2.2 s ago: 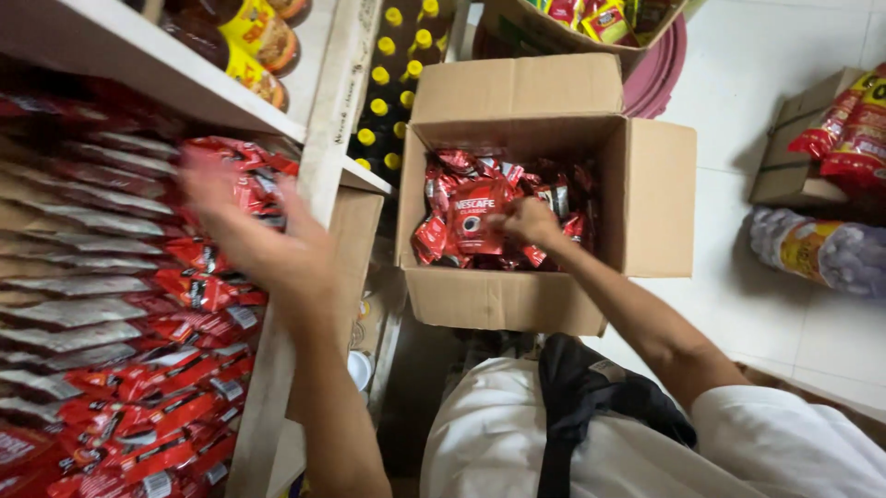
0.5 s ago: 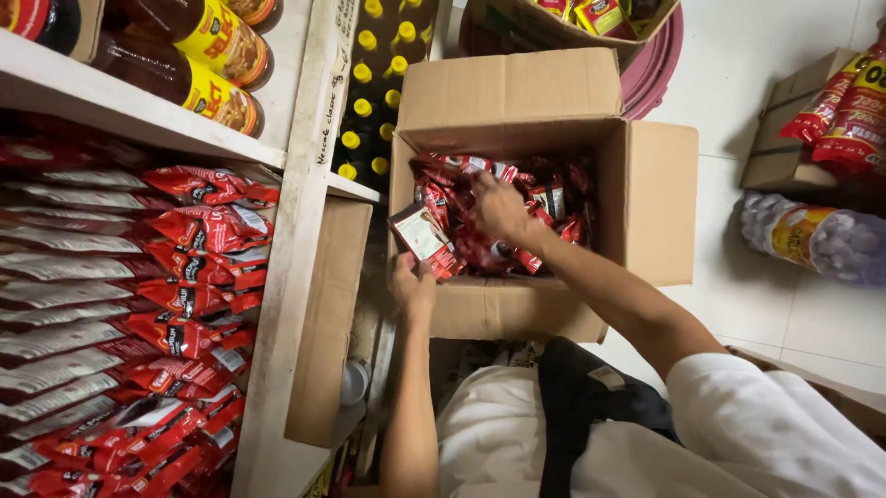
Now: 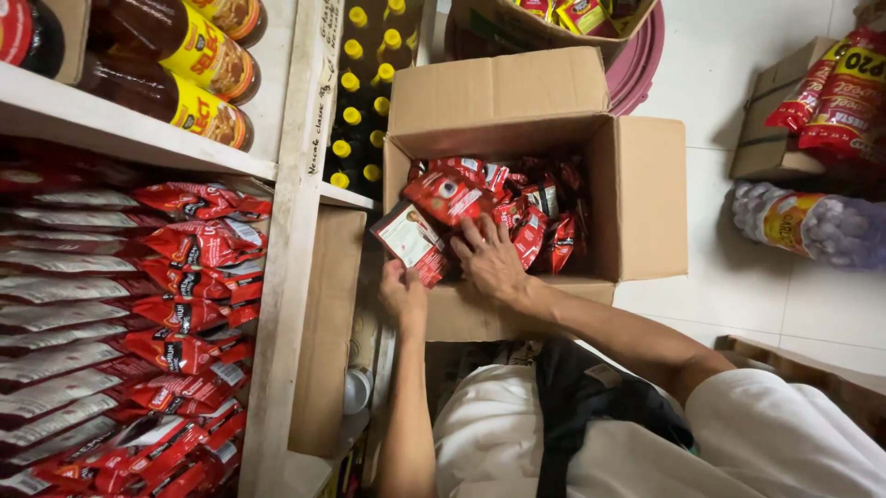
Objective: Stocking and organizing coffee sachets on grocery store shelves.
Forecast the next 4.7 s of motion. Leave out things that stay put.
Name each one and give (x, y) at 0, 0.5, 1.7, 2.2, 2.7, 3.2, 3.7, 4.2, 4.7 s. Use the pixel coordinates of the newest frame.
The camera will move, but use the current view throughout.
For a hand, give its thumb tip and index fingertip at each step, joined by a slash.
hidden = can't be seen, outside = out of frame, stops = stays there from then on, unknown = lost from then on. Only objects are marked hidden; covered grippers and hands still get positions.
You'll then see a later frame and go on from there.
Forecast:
red Nescafe Classic pouch: (411, 242) (413, 238) (388, 253) (187, 195) outside outside outside outside outside
left hand: (411, 270)/(406, 261) (418, 286)/(415, 276) (345, 297)/(328, 289) outside outside outside outside outside outside
right hand: (467, 266)/(455, 234) (437, 273)/(445, 214) (415, 272)/(404, 256) (275, 239)/(263, 209) outside outside outside outside outside

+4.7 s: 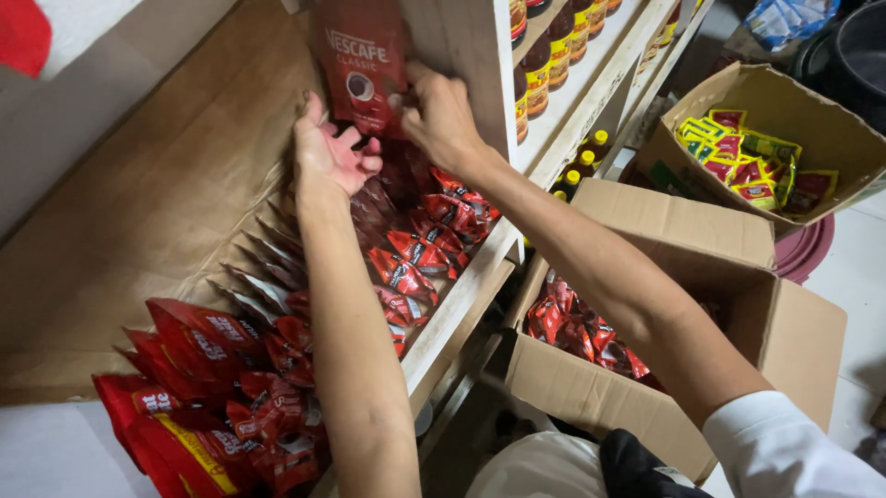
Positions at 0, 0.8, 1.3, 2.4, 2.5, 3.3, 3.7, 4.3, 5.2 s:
red Nescafe Classic pouch: (360, 69) (361, 97) (359, 94) hidden hidden hidden hidden hidden hidden
red Nescafe Classic pouch: hidden hidden hidden hidden hidden hidden (632, 308) (566, 347) (550, 351)
left hand: (311, 90)/(340, 115) (336, 89)/(331, 97) (369, 93)/(363, 94) (387, 108)/(340, 89) (414, 122)/(355, 100) (596, 366)/(593, 337) (592, 363)/(581, 342) (550, 360)/(539, 345) (539, 365)/(527, 347)
right hand: (402, 97)/(402, 85) (406, 128)/(409, 113) (396, 126)/(402, 115) (575, 194)/(569, 184) (602, 206)/(595, 202) (647, 332)/(644, 316) (623, 350)/(629, 317) (614, 382)/(606, 368) (586, 371)/(597, 334)

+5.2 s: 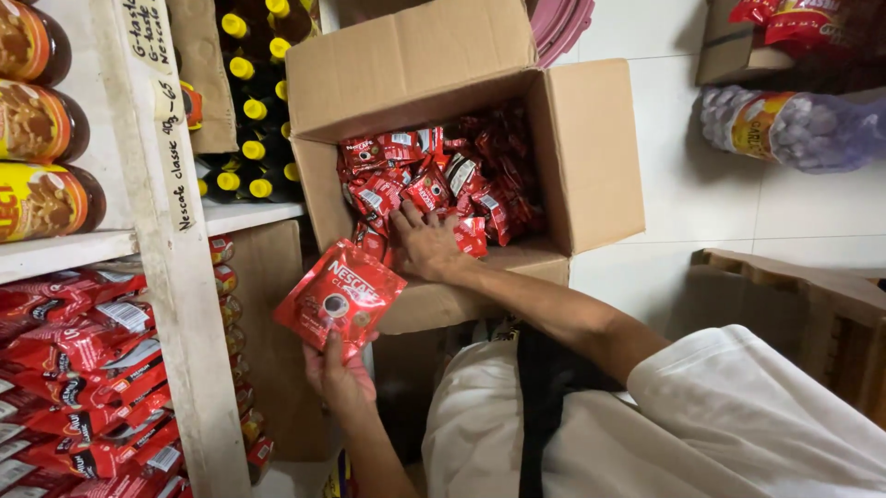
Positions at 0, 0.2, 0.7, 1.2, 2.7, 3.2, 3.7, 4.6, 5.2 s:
red Nescafe Classic pouch: (341, 299) (343, 298) (353, 298) (352, 285) (304, 301) (316, 292) (319, 307) (306, 337) (294, 348)
left hand: (333, 330)/(315, 312) (336, 330)/(321, 312) (345, 328)/(329, 308) (342, 322)/(325, 302) (301, 340)/(284, 320) (309, 335)/(290, 314) (291, 347)/(262, 333) (261, 376)/(264, 365) (242, 393)/(245, 360)
right hand: (404, 260)/(395, 211) (401, 252)/(396, 209) (479, 186)/(494, 171) (400, 216)/(413, 175) (426, 195)/(430, 166) (411, 202)/(405, 174) (352, 268)/(353, 264) (307, 312)/(302, 290) (306, 316)/(304, 306)

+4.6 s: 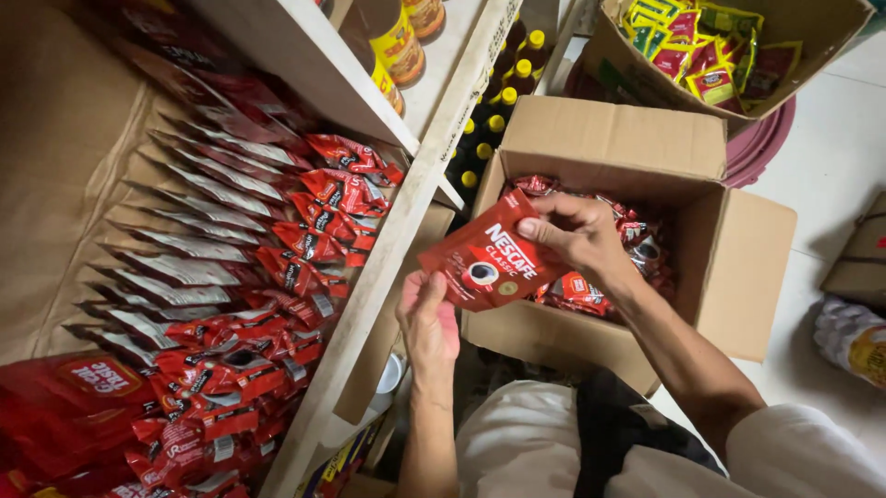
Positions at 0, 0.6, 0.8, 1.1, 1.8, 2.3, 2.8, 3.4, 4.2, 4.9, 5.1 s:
red Nescafe Classic pouch: (494, 257) (488, 257) (483, 258) (441, 269) (178, 99) (113, 76) (102, 50) (98, 48) (159, 38) (160, 66) (164, 66)
left hand: (437, 277)/(437, 274) (432, 275)/(436, 258) (424, 273)/(428, 247) (399, 268)/(395, 257) (183, 194)/(151, 159) (212, 154)/(214, 145) (282, 129)/(189, 104) (325, 129)/(200, 87) (269, 112)/(223, 79) (207, 151)/(204, 132) (232, 160)/(215, 141)
right hand: (525, 229)/(523, 217) (523, 231)/(520, 227) (519, 237)/(515, 232) (500, 265)/(499, 260) (236, 131)/(247, 93) (165, 97)/(154, 48) (157, 63)/(146, 28) (145, 64)/(132, 22) (216, 66)/(219, 28) (219, 89)/(204, 47) (212, 88)/(196, 41)

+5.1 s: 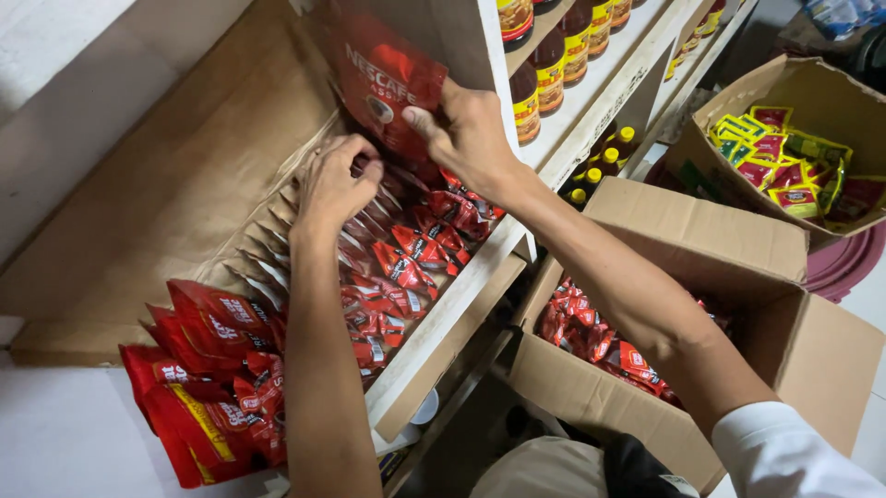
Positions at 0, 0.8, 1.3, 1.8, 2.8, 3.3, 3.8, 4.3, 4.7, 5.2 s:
red Nescafe Classic pouch: (388, 89) (398, 90) (365, 93) (344, 104) (355, 100) (357, 100) (364, 104) (356, 99) (349, 101) (344, 96)
dark red Great Taste pouch: hidden hidden hidden hidden (364, 42) (364, 42) (364, 42) (356, 42) (356, 55) (360, 65)
left hand: (377, 169)/(369, 154) (384, 180)/(385, 156) (401, 189)/(394, 153) (397, 197)/(406, 172) (399, 160)/(354, 119) (398, 157)/(369, 130) (404, 151)/(374, 140) (407, 153)/(371, 134) (426, 152)/(360, 125) (402, 158)/(351, 125)
right hand: (410, 108)/(411, 79) (430, 112)/(436, 95) (393, 113)/(402, 98) (384, 126)/(381, 94) (405, 106)/(397, 89) (413, 109)/(406, 93) (443, 109)/(430, 80) (401, 69)/(380, 23) (379, 89)/(384, 54) (389, 88)/(398, 96)

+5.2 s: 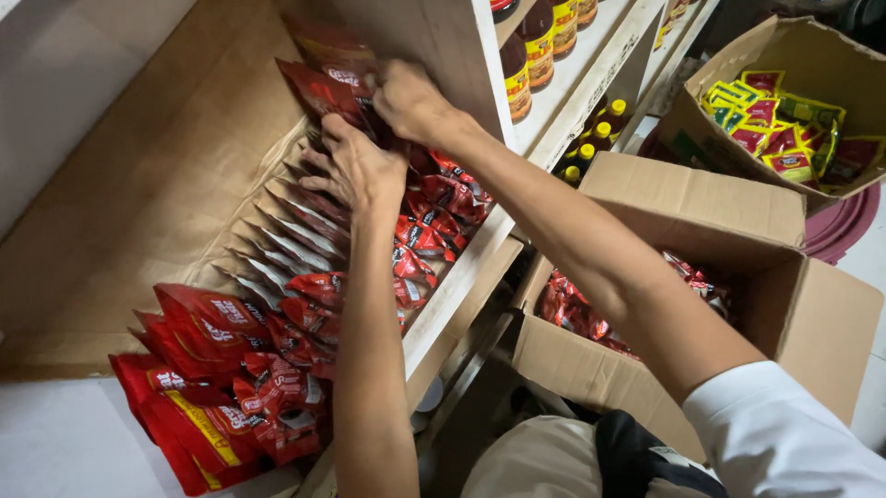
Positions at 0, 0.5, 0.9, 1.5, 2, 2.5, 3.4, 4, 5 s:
red Nescafe Classic pouch: (323, 97) (327, 101) (336, 85) (339, 117) (339, 117) (339, 117) hidden hidden hidden
open cardboard box of red sachets: (669, 302) (669, 302) (669, 302) (669, 302) (669, 302) (669, 302) (725, 314) (720, 312) (688, 332)
dark red Great Taste pouch: (336, 62) (350, 69) (373, 78) (373, 78) (373, 78) (373, 78) hidden hidden hidden
left hand: (389, 156)/(333, 125) (396, 161)/(337, 124) (362, 142)/(354, 112) (312, 204)/(299, 185) (410, 363)/(363, 336) (392, 357)/(351, 331) (590, 378)/(596, 350) (605, 384)/(604, 360) (594, 412)/(588, 395)
right hand: (370, 83)/(381, 91) (402, 107)/(400, 67) (501, 145)/(491, 130) (575, 218)/(567, 208) (402, 322)/(375, 281) (394, 353)/(368, 302) (591, 327)/(591, 316) (617, 397)/(623, 382) (614, 429)/(607, 408)

